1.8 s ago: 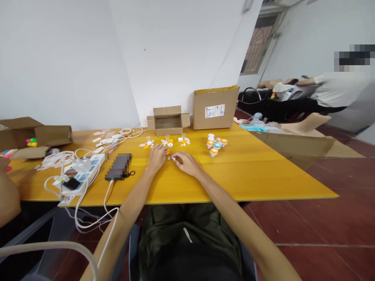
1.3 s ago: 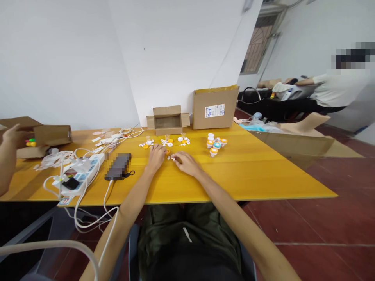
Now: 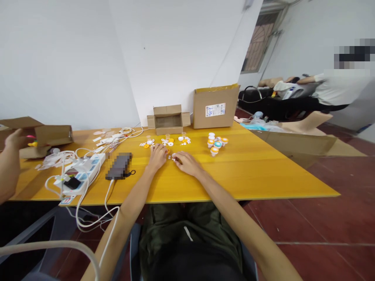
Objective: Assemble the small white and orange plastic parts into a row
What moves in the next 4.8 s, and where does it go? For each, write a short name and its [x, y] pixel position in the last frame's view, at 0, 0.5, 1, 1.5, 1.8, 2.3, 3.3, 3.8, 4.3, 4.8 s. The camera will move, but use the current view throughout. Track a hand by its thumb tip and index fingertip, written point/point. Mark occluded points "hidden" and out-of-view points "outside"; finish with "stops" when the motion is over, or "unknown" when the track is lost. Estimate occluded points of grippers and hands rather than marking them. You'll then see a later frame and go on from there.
left hand: [165, 153]/[168, 155] [166, 153]/[169, 154] [169, 155]/[169, 155] [166, 154]/[169, 154] [164, 154]/[170, 154] [172, 156]/[174, 155] [168, 155]/[170, 156] [166, 154]/[166, 156] [162, 153]/[163, 154] [157, 151]/[157, 151]

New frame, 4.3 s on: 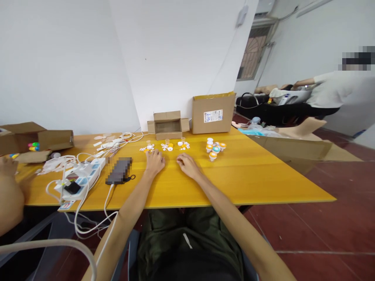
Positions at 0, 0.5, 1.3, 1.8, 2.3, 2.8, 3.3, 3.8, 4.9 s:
small clear capsule with orange and white lid: [213, 156] [213, 156] [212, 155] [186, 158] [180, 161] [178, 160] [178, 159] [177, 160] [175, 161]
left hand: [162, 158]/[162, 158] [157, 156]/[157, 156] [163, 155]/[163, 157] [178, 163]/[177, 162] [180, 163]/[179, 161] [180, 163]/[181, 159] [179, 161]/[181, 157] [179, 162]/[179, 158] [180, 165]/[177, 165]
right hand: [176, 162]/[174, 163] [177, 162]/[174, 163] [203, 153]/[204, 149] [183, 163]/[180, 153] [177, 167]/[176, 151] [178, 166]/[175, 150] [176, 163]/[176, 158] [177, 158]/[178, 160] [176, 160]/[176, 162]

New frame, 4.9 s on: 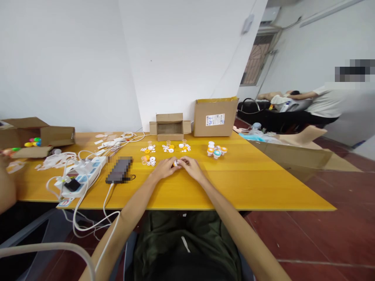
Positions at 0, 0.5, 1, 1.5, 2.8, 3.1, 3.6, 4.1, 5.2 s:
right hand: [177, 162]/[177, 163] [176, 162]/[177, 162] [176, 162]/[176, 162] [176, 161]/[176, 162] [176, 162]/[177, 162] [175, 164]/[176, 161] [176, 162]/[176, 160] [176, 163]/[178, 158] [184, 163]/[179, 155]

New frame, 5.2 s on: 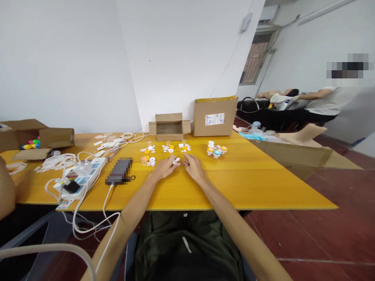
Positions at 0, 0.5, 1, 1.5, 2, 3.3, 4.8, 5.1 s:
right hand: [184, 163]/[179, 155] [182, 161]/[182, 155] [176, 163]/[177, 163] [176, 165]/[178, 163] [177, 164]/[179, 162] [181, 160]/[181, 159] [176, 165]/[178, 163] [177, 165]/[179, 163]

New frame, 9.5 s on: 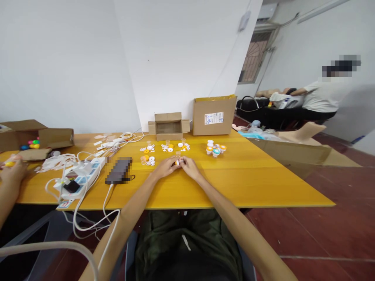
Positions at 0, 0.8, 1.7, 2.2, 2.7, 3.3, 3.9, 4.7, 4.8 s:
bunch of capsules with colorful lids: [216, 149] [216, 149] [216, 149] [216, 149] [216, 149] [223, 153] [224, 158] stops
right hand: [178, 162]/[177, 164] [177, 162]/[177, 163] [176, 162]/[179, 160] [186, 150]/[185, 152] [195, 146]/[203, 144] [205, 152]/[209, 151] [212, 144]/[212, 147] [222, 153]/[224, 157] [222, 152]/[224, 156]

